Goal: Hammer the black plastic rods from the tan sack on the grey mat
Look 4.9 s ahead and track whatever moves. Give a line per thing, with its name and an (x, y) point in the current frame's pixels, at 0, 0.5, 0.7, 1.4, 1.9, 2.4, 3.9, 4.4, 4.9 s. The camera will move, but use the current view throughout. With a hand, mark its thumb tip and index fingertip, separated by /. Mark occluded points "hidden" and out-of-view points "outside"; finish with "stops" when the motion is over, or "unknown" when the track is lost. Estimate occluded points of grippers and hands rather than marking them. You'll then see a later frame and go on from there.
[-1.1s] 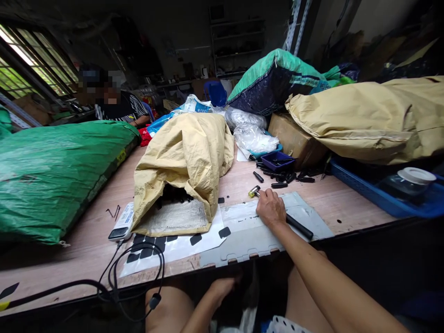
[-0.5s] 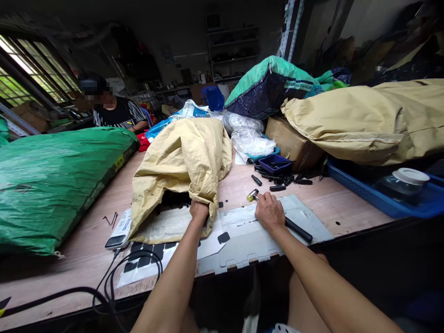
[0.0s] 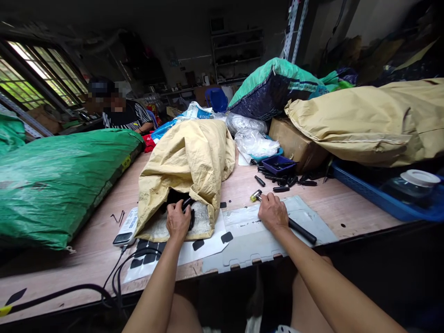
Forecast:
small mallet with black handle: (282, 218) (283, 219) (283, 218) (274, 221) (258, 242) (273, 226) (278, 219) stops
black plastic rod: (185, 204) (184, 218) (232, 228) (238, 224) (235, 225) (239, 224) hidden hidden hidden
left hand: (188, 206)/(183, 201) (189, 223)/(187, 221) (227, 232)/(228, 226) (239, 229)/(238, 224) stops
right hand: (262, 202)/(262, 200) (263, 202)/(262, 200) (263, 202)/(262, 200) (262, 207)/(256, 199) (248, 231)/(239, 222) (261, 213)/(255, 204) (259, 203)/(258, 199) stops

